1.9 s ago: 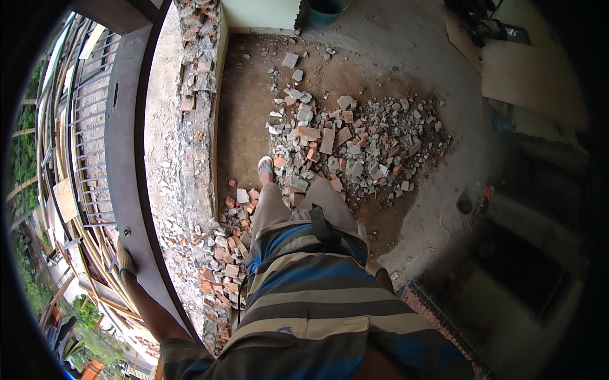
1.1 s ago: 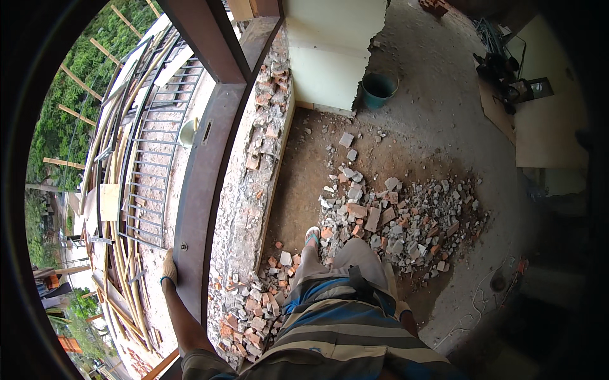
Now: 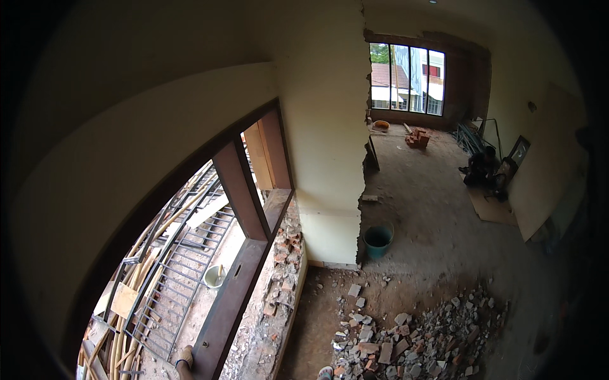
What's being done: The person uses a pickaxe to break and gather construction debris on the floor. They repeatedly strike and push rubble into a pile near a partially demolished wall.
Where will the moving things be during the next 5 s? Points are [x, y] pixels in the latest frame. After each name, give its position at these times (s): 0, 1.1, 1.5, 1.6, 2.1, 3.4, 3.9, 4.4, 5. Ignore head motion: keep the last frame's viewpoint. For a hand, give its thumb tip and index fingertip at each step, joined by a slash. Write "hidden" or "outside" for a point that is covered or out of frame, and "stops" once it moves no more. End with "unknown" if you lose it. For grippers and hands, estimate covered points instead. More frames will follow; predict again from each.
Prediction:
left hand: [189, 344]/[192, 349] [197, 374]/[177, 369] outside/[177, 374] outside/[178, 374] outside/[174, 375] outside/[179, 379] unknown
right hand: [356, 351]/[357, 353] outside outside outside outside outside outside/[381, 375] outside [379, 378]/[382, 375]

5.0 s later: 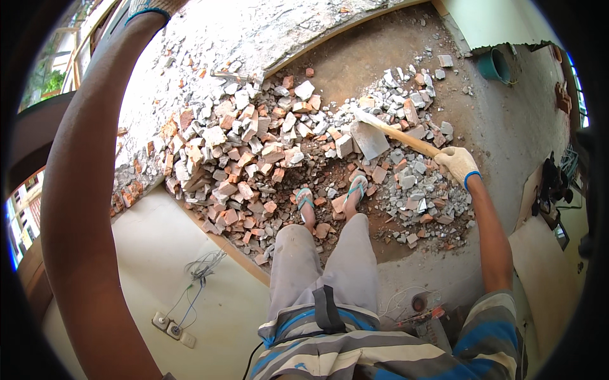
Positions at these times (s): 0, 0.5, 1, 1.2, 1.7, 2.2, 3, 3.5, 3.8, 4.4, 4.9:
wooden-handled hoe: [392, 134] [398, 134] [399, 137] [399, 138] [390, 139] [385, 140] [388, 144] [390, 142] [392, 157] [340, 124] [314, 91]
small hammer: [231, 76] [231, 76] [231, 76] [231, 76] [231, 76] [238, 80] [256, 57] [267, 33] stops
left hand: outside outside outside outside [251, 74]/[255, 52] [237, 90]/[235, 78] [261, 60]/[255, 55] [333, 122]/[328, 129] [369, 134]/[384, 148] [352, 112]/[346, 121] [318, 94]/[305, 88]
right hand: [439, 157]/[438, 157] [442, 165]/[446, 158] [443, 170]/[447, 159] [443, 169]/[447, 158] [440, 189]/[446, 175] [449, 206]/[457, 187] [448, 209]/[455, 191] [436, 197]/[443, 183] [429, 220]/[437, 206] [313, 216]/[317, 213] [273, 137]/[269, 140]

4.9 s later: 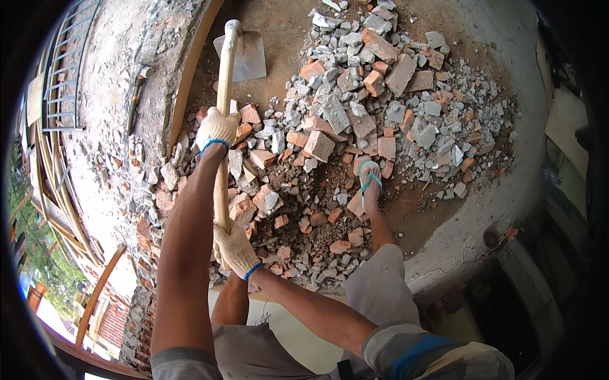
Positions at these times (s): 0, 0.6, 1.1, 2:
wooden-handled hoe: [223, 119] [227, 164] [255, 168] [438, 177]
bunch of broken brick and plaster rubble: [243, 122] [237, 131] [256, 134] [270, 141]
left hand: [234, 115]/[217, 117] [239, 159]/[229, 168] [261, 160]/[259, 175] [449, 166]/[447, 174]
right hand: [209, 225]/[210, 226] [236, 264]/[240, 269] [281, 256]/[286, 264] [477, 292]/[483, 284]

